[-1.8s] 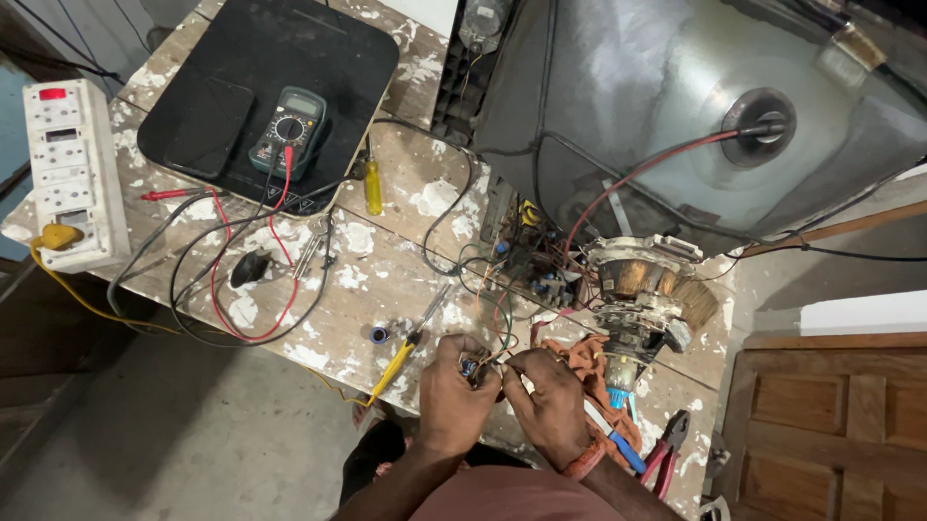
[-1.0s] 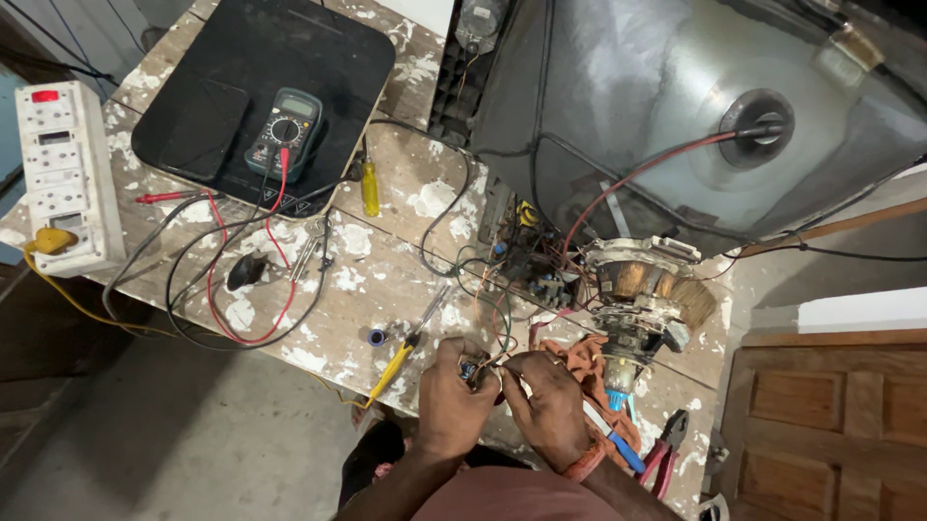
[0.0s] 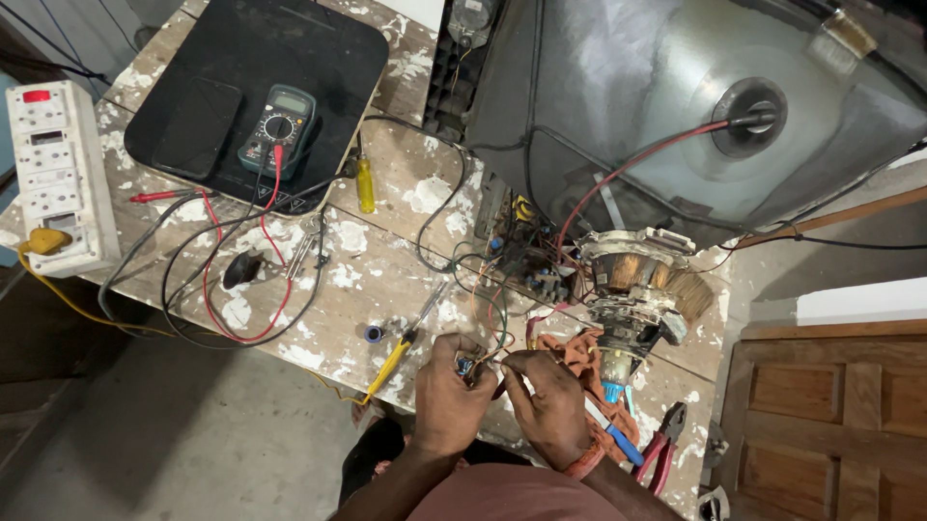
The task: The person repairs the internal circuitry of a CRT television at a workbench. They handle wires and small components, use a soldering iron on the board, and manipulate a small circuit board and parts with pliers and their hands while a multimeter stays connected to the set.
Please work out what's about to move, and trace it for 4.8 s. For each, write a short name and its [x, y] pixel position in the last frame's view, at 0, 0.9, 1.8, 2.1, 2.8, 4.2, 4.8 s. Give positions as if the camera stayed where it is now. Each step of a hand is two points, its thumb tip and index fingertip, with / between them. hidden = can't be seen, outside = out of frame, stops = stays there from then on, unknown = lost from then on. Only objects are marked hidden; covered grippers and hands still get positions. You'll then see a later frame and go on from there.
small circuit board with white socket and wires: [468, 368] [470, 367] [469, 370] [466, 368] [471, 387] [515, 375] [508, 375]
left hand: [486, 369]/[468, 345] [486, 367]/[470, 348] [485, 368]/[466, 348] [481, 366]/[466, 345] [464, 369]/[465, 355] [507, 373]/[498, 365] [522, 383]/[509, 364]
right hand: [508, 372]/[509, 363] [503, 369]/[504, 357] [502, 372]/[503, 361] [511, 372]/[513, 361] [644, 391]/[628, 387] [532, 397]/[537, 383] [529, 382]/[533, 376]

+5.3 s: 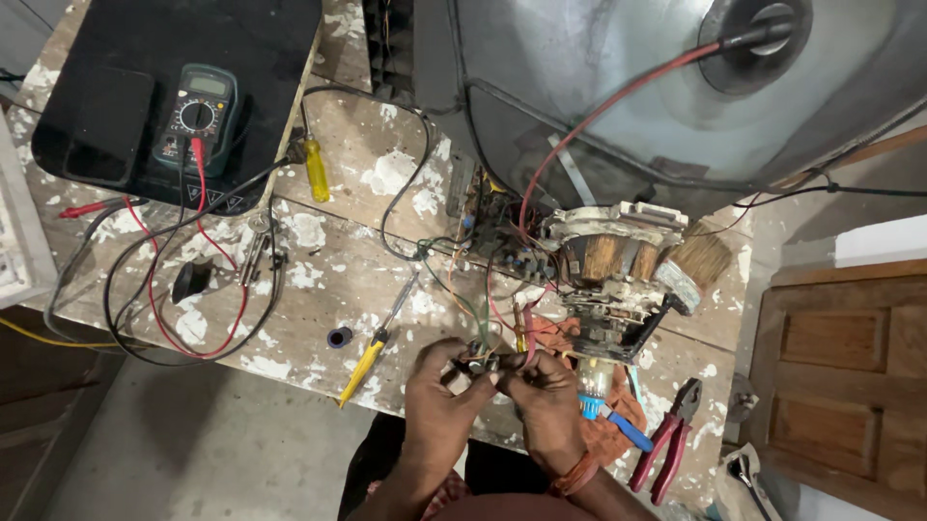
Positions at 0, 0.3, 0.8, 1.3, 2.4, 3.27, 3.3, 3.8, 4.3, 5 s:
small circuit board with white socket and wires: [477, 368] [476, 353] [479, 349] [478, 353] [485, 352] [476, 382] [476, 382] [508, 414] stops
left hand: [490, 380]/[469, 349] [486, 374]/[463, 339] [489, 372]/[466, 327] [495, 368]/[472, 329] [501, 363]/[489, 324] [470, 345]/[476, 356] [471, 344]/[477, 355] [491, 370]/[495, 401] [485, 386]/[495, 420] [475, 379]/[497, 399]
right hand: [505, 375]/[507, 366] [499, 369]/[501, 359] [499, 367]/[498, 354] [499, 371]/[499, 363] [505, 370]/[511, 356] [544, 369]/[538, 362] [545, 369]/[543, 362] [537, 420]/[530, 382] [555, 409]/[532, 388] [545, 432]/[531, 402]

